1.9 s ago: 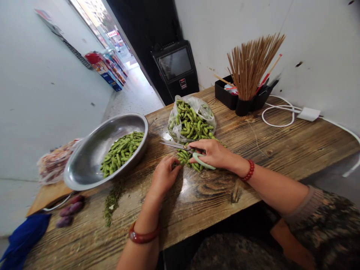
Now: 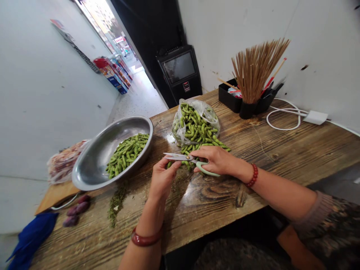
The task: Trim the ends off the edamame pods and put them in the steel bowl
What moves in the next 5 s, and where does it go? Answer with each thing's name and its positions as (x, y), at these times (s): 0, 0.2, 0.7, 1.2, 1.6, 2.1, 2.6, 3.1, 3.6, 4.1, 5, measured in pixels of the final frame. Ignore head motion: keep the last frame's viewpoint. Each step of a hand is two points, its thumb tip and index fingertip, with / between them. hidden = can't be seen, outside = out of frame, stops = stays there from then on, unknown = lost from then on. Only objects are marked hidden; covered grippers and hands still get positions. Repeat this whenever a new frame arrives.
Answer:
left hand: (182, 162)/(180, 159) (176, 159)/(173, 159) (174, 158)/(170, 160) (174, 158)/(172, 159) (169, 157)/(167, 157) (183, 166)/(184, 162) (177, 160)/(173, 157) (178, 159)/(176, 157) (179, 161)/(178, 159) (178, 161)/(177, 159) (172, 158)/(170, 157)
right hand: (196, 172)/(190, 158) (195, 169)/(190, 153) (195, 172)/(190, 151) (195, 171)/(191, 153) (195, 166)/(192, 151) (195, 167)/(191, 151) (195, 167)/(191, 150) (195, 172)/(190, 151) (195, 172)/(190, 154) (195, 171)/(189, 154) (195, 169)/(191, 150)

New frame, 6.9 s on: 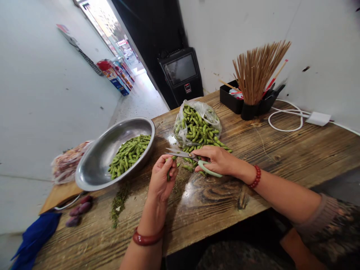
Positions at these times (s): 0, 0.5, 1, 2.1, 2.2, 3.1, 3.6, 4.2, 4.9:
handful of green edamame pods: (170, 167) (170, 170) hidden (168, 168) (168, 167) (165, 165) (166, 171) (167, 173) (160, 164)
left hand: (174, 159)/(172, 161) (172, 156)/(171, 163) (190, 170)/(195, 169) (179, 162)/(180, 160) (179, 163)/(180, 159) (174, 160)/(173, 158) (172, 160)/(170, 158) (173, 160)/(170, 159) (170, 160)/(169, 160)
right hand: (196, 171)/(191, 155) (196, 165)/(194, 153) (197, 166)/(193, 151) (197, 179)/(188, 157) (197, 179)/(189, 157) (196, 172)/(191, 154) (197, 177)/(189, 155) (195, 171)/(191, 155) (196, 167)/(193, 152)

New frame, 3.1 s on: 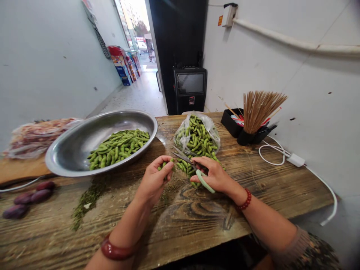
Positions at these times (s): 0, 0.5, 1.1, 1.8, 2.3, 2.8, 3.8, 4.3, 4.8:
handful of green edamame pods: (164, 167) (164, 173) (165, 175) (156, 164) (161, 167) (167, 170) stops
left hand: (175, 163)/(173, 162) (174, 163)/(170, 161) (175, 163)/(170, 162) (167, 162)/(166, 162) (168, 170)/(169, 173) (175, 162)/(174, 164) stops

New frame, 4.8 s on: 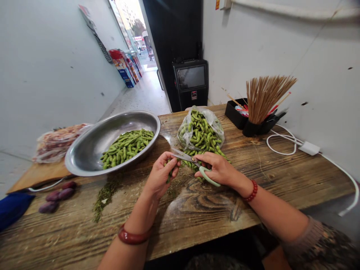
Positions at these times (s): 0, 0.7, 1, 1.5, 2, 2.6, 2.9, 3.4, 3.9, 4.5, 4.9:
scissors with pale green handles: (196, 161) (197, 152) (202, 150) (204, 148) (204, 149) (202, 150) (201, 152) (196, 156) (193, 163) stops
handful of green edamame pods: (170, 168) (121, 124) (151, 135) hidden hidden hidden hidden hidden hidden hidden hidden
handful of green edamame pods: hidden hidden hidden hidden hidden hidden hidden (182, 161) (177, 166) stops
left hand: (179, 159)/(175, 160) (129, 122)/(129, 121) (154, 140)/(155, 138) (168, 163)/(169, 165) (218, 215)/(230, 210) (174, 190)/(180, 185) (167, 184)/(169, 181) (190, 162)/(190, 158) (185, 164)/(185, 164) (186, 165)/(186, 174) (185, 165)/(185, 172)
right hand: (196, 177)/(193, 159) (198, 167)/(197, 151) (200, 162)/(200, 147) (201, 158)/(201, 144) (200, 160)/(201, 145) (201, 161)/(199, 148) (200, 164)/(198, 150) (198, 171)/(195, 152) (196, 177)/(195, 158) (196, 183)/(193, 161) (195, 181)/(192, 162)

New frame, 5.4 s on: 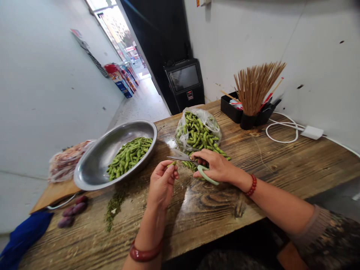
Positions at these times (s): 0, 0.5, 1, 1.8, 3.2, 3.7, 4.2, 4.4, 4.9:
scissors with pale green handles: (193, 160) (192, 166) (196, 155) (196, 153) (196, 156) (196, 156) (193, 161) (193, 165) (193, 166)
handful of green edamame pods: (173, 164) (172, 170) (174, 164) (181, 170) hidden hidden (176, 165) (174, 169) (171, 171)
left hand: (175, 166)/(173, 164) (181, 168)/(178, 166) (175, 165)/(174, 164) (192, 168)/(190, 170) (181, 166)/(181, 164) (191, 181)/(191, 181) (181, 168)/(180, 164) (180, 167)/(180, 163) (183, 168)/(184, 166)
right hand: (195, 177)/(192, 158) (195, 184)/(190, 162) (196, 168)/(194, 153) (196, 166)/(194, 150) (197, 169)/(194, 154) (197, 168)/(194, 153) (197, 176)/(191, 157) (197, 182)/(189, 159) (196, 182)/(190, 161)

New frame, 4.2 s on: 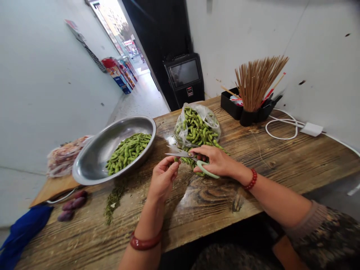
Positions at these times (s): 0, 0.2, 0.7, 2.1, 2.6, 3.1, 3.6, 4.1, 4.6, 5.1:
scissors with pale green handles: (192, 157) (192, 161) (192, 161) (192, 159) (198, 146) (199, 145) (198, 144) (196, 153) stops
handful of green edamame pods: (175, 160) (173, 164) (170, 166) (176, 163) (170, 164) (190, 164) (178, 164) (179, 166) stops
left hand: (180, 163)/(179, 160) (179, 162)/(179, 159) (182, 163)/(183, 162) (180, 163)/(178, 163) (170, 160)/(169, 158) (197, 166)/(195, 164) (187, 162)/(187, 162) (191, 163)/(189, 164) stops
right hand: (196, 171)/(190, 153) (196, 177)/(188, 155) (195, 177)/(189, 157) (194, 176)/(190, 156) (196, 159)/(195, 144) (197, 155)/(196, 140) (196, 155)/(195, 141) (195, 164)/(190, 150) (193, 165)/(190, 153) (192, 165)/(188, 154)

